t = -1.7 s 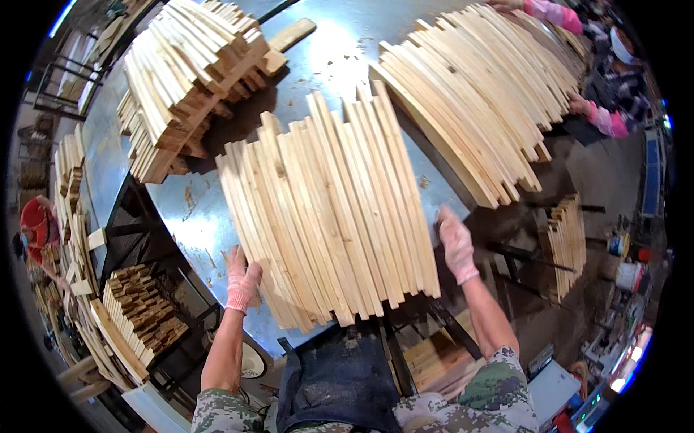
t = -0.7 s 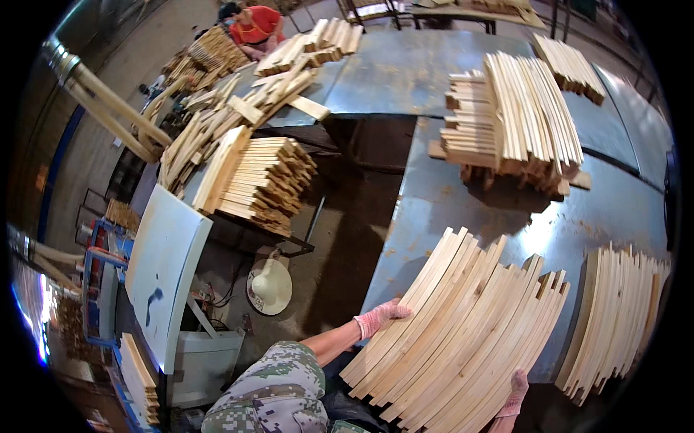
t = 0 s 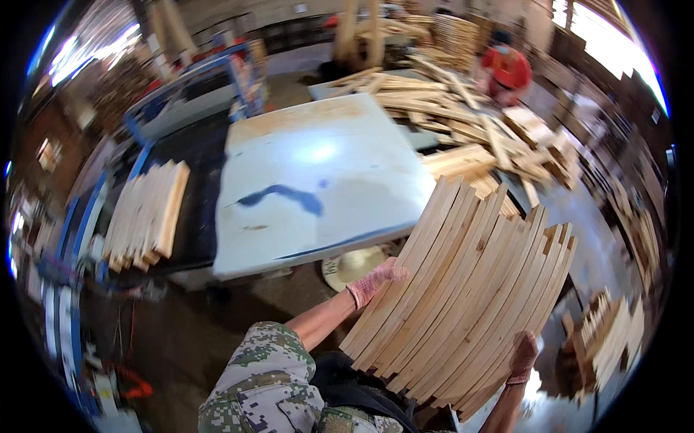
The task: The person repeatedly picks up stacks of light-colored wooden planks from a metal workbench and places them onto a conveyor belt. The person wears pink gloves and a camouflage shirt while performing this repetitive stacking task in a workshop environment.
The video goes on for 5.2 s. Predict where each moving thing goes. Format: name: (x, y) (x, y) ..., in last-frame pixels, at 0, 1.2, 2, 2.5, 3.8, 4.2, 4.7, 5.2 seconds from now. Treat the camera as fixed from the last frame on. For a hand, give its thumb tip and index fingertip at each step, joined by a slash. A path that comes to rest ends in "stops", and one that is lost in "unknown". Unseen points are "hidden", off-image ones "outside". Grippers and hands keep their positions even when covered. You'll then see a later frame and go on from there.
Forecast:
wide bundle of pale wooden planks: (464, 292) (244, 209) (215, 203) (189, 155) (189, 155) (189, 155) hidden hidden
left hand: (401, 274)/(407, 265) (214, 199)/(202, 197) (234, 197)/(225, 197) (203, 201)/(210, 195) (122, 276)/(137, 275) (167, 299)/(187, 309) (288, 363)/(307, 369) (420, 372)/(423, 378)
right hand: (526, 336)/(522, 342) (272, 176)/(285, 173) (266, 181)/(276, 179) (256, 167)/(268, 142) (212, 224)/(220, 222) (209, 311)/(219, 308) (329, 365)/(341, 361) (409, 375)/(407, 371)

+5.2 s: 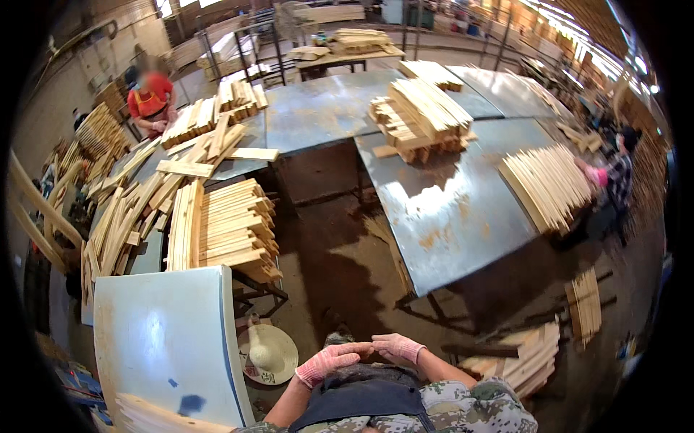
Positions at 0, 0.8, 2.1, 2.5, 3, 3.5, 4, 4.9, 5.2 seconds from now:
narrow bundle of pale wooden planks: (239, 95) (239, 95) (239, 95) (229, 96) (228, 99) (238, 101) (238, 103) stops
single tan wooden plank: hidden hidden hidden hidden (230, 78) (236, 72) (251, 74) (410, 112) (423, 122)
left hand: (357, 356)/(369, 347) (327, 179)/(335, 182) (258, 126)/(260, 130) (233, 108)/(218, 111) (228, 107)/(216, 116) (241, 105)/(231, 111) (249, 106)/(232, 106) (239, 107)/(228, 113) (244, 106)/(227, 104)
right hand: (372, 343)/(369, 343) (352, 198)/(353, 204) (259, 105)/(263, 103) (245, 105)/(252, 101) (234, 104)/(243, 105) (255, 104)/(258, 110) (264, 108)/(266, 112) (431, 131)/(441, 134) (438, 138)/(450, 132)

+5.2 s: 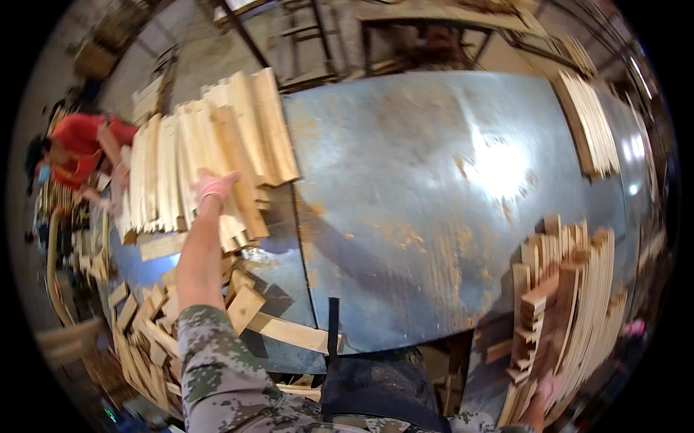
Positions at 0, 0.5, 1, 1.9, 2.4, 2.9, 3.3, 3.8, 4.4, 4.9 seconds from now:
narrow bundle of pale wooden planks: (220, 173) (223, 178) (222, 199) (248, 417) outside (281, 431) (275, 428) (283, 413) (269, 416) (269, 416)
single tan wooden plank: (564, 330) (545, 328) hidden hidden hidden hidden hidden hidden hidden hidden
long flat wooden board: (215, 274) (215, 274) (215, 274) (215, 274) (215, 274) (215, 274) (215, 274) (199, 345) (164, 360) (161, 350)
left hand: (237, 175)/(198, 169) (243, 180)/(205, 176) (244, 228)/(237, 222) (292, 426)/(282, 411) (306, 424)/(303, 416) (286, 414)/(288, 408) (286, 426)/(302, 413) (285, 428)/(304, 412) (275, 422)/(292, 408) (268, 301)/(277, 294)
right hand: (554, 369)/(568, 368) (338, 265)/(349, 239) (259, 210)/(266, 210) (276, 410)/(265, 392) outside/(274, 422) (264, 425)/(256, 415) (265, 420)/(251, 410) (254, 363)/(256, 353) (202, 346)/(209, 343) (300, 179)/(310, 168)

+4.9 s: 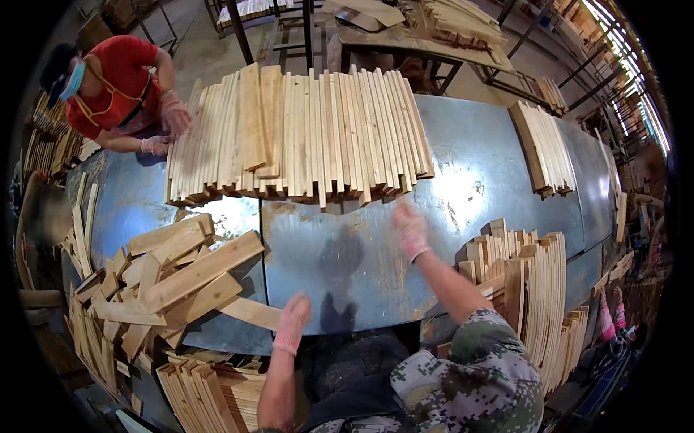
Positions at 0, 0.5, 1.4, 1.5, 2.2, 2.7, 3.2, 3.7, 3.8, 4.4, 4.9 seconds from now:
wide bundle of pale wooden planks: (358, 132) (372, 128) (376, 129) (377, 129) (389, 224) (383, 228) (352, 258) (282, 428) outside outside outside
left hand: (302, 301)/(303, 295) (326, 206)/(288, 204) (333, 174)/(309, 169) (335, 174)/(310, 169) (305, 252)/(288, 236) (316, 242)/(314, 238) (301, 269)/(298, 256) outside outside outside outside
right hand: (395, 209)/(398, 200) (431, 158)/(437, 159) (428, 129)/(434, 140) (429, 130)/(434, 141) (448, 229)/(447, 225) (445, 232)/(435, 230) (448, 215)/(428, 210) (388, 365)/(351, 328) (327, 424)/(296, 380) outside outside

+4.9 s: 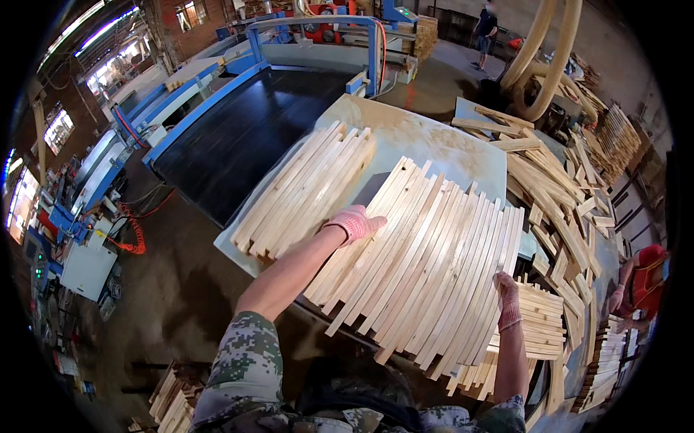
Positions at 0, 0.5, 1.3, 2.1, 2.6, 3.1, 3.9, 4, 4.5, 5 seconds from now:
small bundle of pale wooden planks: (305, 189) (285, 173) (191, 125) hidden hidden hidden hidden hidden hidden hidden
wide bundle of pale wooden planks: (423, 265) (355, 209) (222, 141) (223, 131) hidden hidden hidden hidden hidden hidden
left hand: (380, 220)/(359, 211) (267, 171)/(254, 157) (196, 132)/(186, 128) (235, 129)/(244, 120) (353, 334)/(368, 335) outside outside outside outside outside
right hand: (499, 278)/(498, 280) (453, 248)/(454, 246) (269, 149)/(271, 149) (226, 189)/(234, 185) (315, 415)/(309, 412) (281, 429)/(281, 420) outside outside outside outside

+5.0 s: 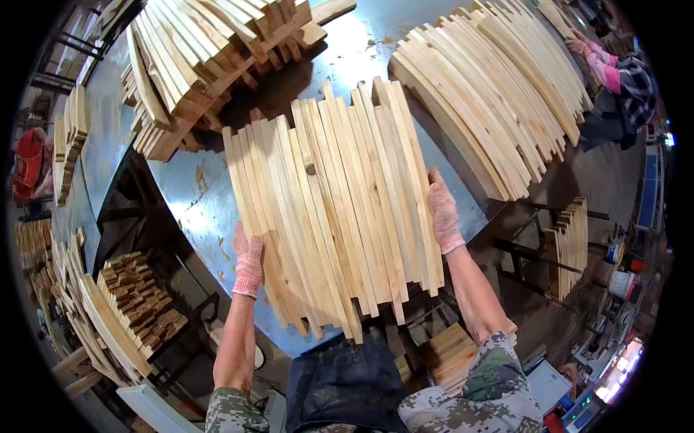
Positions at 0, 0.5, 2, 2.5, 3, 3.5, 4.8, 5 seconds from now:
wide bundle of pale wooden planks: (334, 211) (324, 226) outside outside outside outside outside outside
left hand: (258, 237)/(248, 223) (276, 238)/(281, 230) outside outside outside outside outside outside
right hand: (432, 188)/(435, 172) (428, 199)/(411, 199) (165, 427)/(167, 426) outside/(172, 432) outside outside outside outside

